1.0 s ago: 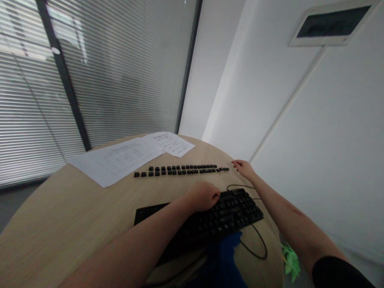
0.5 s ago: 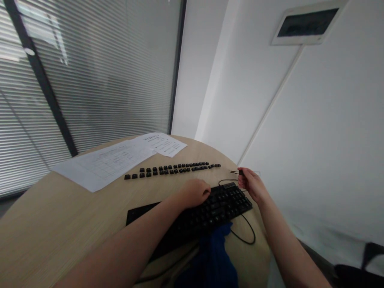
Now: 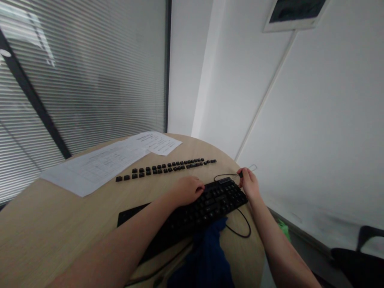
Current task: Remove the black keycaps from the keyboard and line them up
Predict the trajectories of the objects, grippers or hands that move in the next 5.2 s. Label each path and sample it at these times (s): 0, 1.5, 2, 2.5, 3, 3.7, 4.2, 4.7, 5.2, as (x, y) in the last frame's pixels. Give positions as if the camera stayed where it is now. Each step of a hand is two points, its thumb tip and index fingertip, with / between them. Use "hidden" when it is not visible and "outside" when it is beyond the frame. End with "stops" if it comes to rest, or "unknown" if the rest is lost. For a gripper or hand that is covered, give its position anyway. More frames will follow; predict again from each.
right hand: (244, 168)/(238, 173) (242, 168)/(237, 175) (244, 168)/(239, 175) (239, 169)/(237, 175) (236, 169)/(234, 176) (235, 171)/(233, 177) (241, 171)/(237, 176) (244, 171)/(238, 176) (245, 170)/(239, 175)

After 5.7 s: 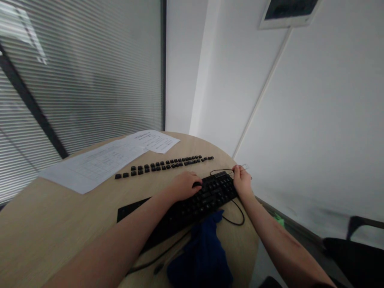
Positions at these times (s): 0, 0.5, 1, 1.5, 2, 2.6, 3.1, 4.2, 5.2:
wire keycap puller: (239, 170) (240, 169) (240, 170) (242, 170) (220, 183) (210, 183) (208, 180) (215, 181) (210, 184)
left hand: (200, 188)/(202, 185) (206, 195)/(210, 189) (206, 195)/(210, 189) (206, 196)/(209, 189) (204, 183)/(205, 176) (200, 179)/(201, 175) (198, 176)/(198, 173) (203, 183)/(206, 182) (204, 187)/(208, 186)
right hand: (236, 166)/(232, 171) (237, 166)/(232, 171) (237, 167)/(232, 171) (238, 167)/(234, 170) (221, 185)/(216, 185) (212, 189)/(206, 189) (211, 186)/(204, 184) (213, 183)/(208, 178) (208, 187)/(206, 183)

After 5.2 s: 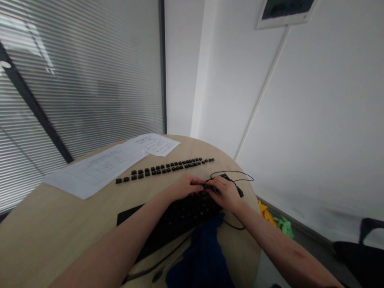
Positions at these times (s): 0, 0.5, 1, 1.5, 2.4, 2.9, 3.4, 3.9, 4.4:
wire keycap puller: (211, 187) hidden hidden hidden (281, 219) (221, 202) (133, 213) (137, 216) (141, 209)
black keycap: (205, 186) (221, 163) (216, 160) stops
left hand: (204, 190)/(208, 189) (200, 190)/(204, 192) (200, 191)/(205, 190) (200, 192)/(205, 191) (192, 202)/(197, 197) (147, 189)/(146, 194) (146, 206)/(145, 209) (145, 208)/(145, 210) (142, 205)/(142, 210)
right hand: (208, 190)/(206, 187) (222, 165)/(222, 163) (218, 162)/(218, 161) (223, 150)/(221, 152) (276, 215)/(262, 215) (218, 191)/(208, 211) (126, 220)/(128, 217) (130, 213)/(135, 215) (132, 205)/(135, 211)

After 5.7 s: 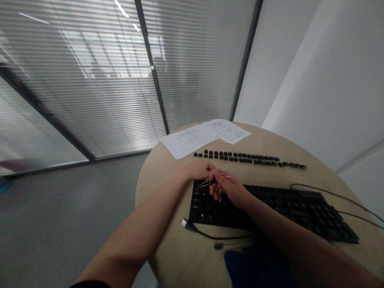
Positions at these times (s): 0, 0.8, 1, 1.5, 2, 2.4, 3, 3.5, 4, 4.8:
wire keycap puller: (212, 182) (210, 182) (212, 179) (215, 176) (217, 181) (221, 177) (220, 181) (219, 182) (218, 183) (218, 186)
right hand: (212, 172)/(211, 181) (212, 169)/(209, 181) (212, 165)/(208, 177) (217, 160)/(214, 172) (221, 164)/(216, 177) (228, 162)/(219, 174) (223, 164)/(218, 177) (223, 165)/(218, 178) (220, 167)/(216, 180) (219, 170)/(216, 182)

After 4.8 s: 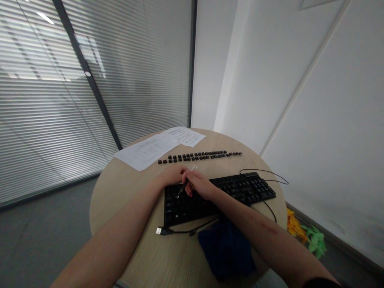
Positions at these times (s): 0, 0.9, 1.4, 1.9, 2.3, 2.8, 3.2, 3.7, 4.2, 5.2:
right hand: (184, 170)/(183, 182) (178, 178)/(179, 186) stops

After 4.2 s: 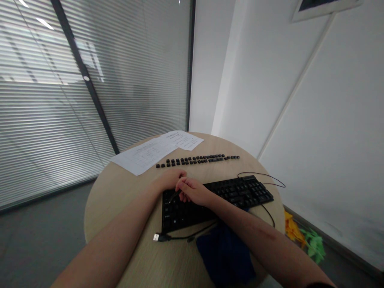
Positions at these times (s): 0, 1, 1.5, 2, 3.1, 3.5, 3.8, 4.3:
right hand: (176, 184)/(176, 191) (176, 184)/(177, 191) (176, 183)/(177, 191) (176, 184)/(177, 191) (177, 184)/(177, 191) (177, 183)/(177, 191) (177, 184)/(179, 193) (173, 199)/(177, 203)

